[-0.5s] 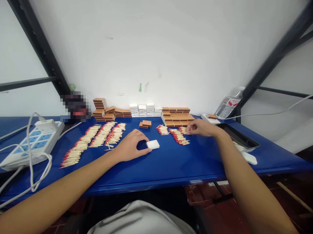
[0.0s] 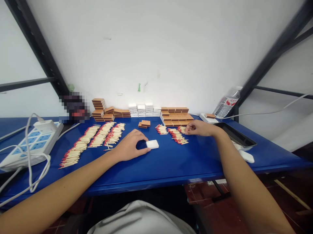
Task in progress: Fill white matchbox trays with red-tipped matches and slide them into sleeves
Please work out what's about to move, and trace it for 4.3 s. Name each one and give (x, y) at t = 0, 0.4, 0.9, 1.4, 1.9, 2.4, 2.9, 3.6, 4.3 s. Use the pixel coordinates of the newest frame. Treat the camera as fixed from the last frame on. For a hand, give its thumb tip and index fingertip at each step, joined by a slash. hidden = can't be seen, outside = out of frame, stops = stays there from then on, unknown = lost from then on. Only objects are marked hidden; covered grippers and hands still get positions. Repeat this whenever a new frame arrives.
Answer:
red-tipped match: hidden (165, 133) (153, 143) (156, 138) hidden hidden hidden hidden hidden
red-tipped match: hidden hidden hidden hidden hidden (187, 135) (155, 144) hidden hidden
right hand: (184, 135)/(187, 135) (166, 134)/(168, 135) (155, 146)/(157, 144) (159, 140)/(160, 140) (188, 135)/(192, 136) (185, 136)/(190, 136) (158, 143)/(160, 145) (184, 133)/(187, 133) (187, 135)/(190, 136)

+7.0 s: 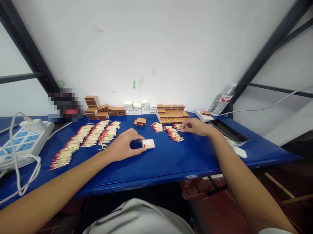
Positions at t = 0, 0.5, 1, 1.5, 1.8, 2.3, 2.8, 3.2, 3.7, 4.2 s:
red-tipped match: (180, 131) (151, 140) hidden hidden hidden hidden hidden hidden hidden hidden
red-tipped match: hidden hidden hidden hidden hidden (179, 130) (150, 142) hidden hidden hidden
right hand: (179, 132)/(182, 132) (155, 138)/(157, 139) (167, 124)/(170, 126) (180, 130)/(179, 130) (180, 129)/(180, 130) (180, 130)/(181, 132) (153, 141)/(154, 143) (166, 124)/(167, 127) (179, 129)/(181, 130) (179, 129)/(180, 129)

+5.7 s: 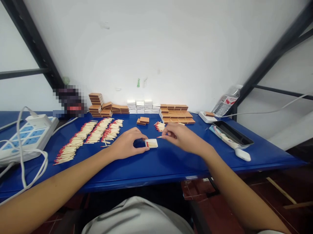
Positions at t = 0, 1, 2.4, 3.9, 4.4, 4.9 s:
red-tipped match: (160, 137) (152, 144) hidden hidden hidden hidden
right hand: (164, 136)/(165, 138) (156, 143)/(157, 144) (180, 128)/(181, 128) (179, 126)/(181, 126) (181, 129)/(184, 129) (182, 131)/(186, 132)

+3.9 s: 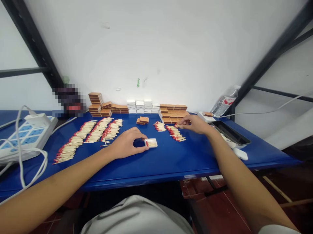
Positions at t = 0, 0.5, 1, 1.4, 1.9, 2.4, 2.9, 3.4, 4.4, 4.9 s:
red-tipped match: hidden hidden hidden hidden (181, 129) (165, 133) hidden hidden hidden hidden
right hand: (178, 126)/(180, 125) (180, 129)/(183, 128) (181, 131)/(185, 131) (181, 132)/(187, 133) (180, 131)/(183, 131) (168, 132)/(170, 134) (170, 120)/(173, 123) (179, 131)/(184, 131) (182, 131)/(185, 131) (182, 132)/(184, 133)

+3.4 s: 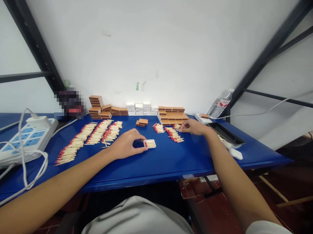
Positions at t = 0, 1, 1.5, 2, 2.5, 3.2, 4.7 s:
red-tipped match: hidden hidden hidden (179, 133) (156, 133) hidden hidden
right hand: (177, 132)/(182, 132) (180, 133)/(183, 133) (180, 134)/(182, 134) (177, 135)/(181, 135) (158, 134)/(160, 135) (179, 126)/(182, 127) (180, 132)/(182, 131)

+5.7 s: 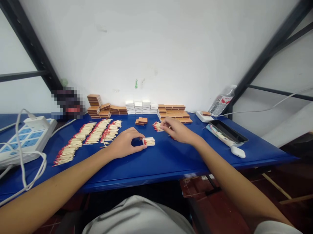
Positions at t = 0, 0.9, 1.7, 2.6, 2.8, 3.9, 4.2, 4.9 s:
red-tipped match: hidden hidden (179, 129) (152, 139) (148, 139) (149, 140) stops
right hand: (161, 126)/(163, 129) (179, 131)/(182, 130) (178, 129)/(183, 130) (155, 137)/(158, 139) (151, 138)/(153, 140) (155, 140)/(154, 142) stops

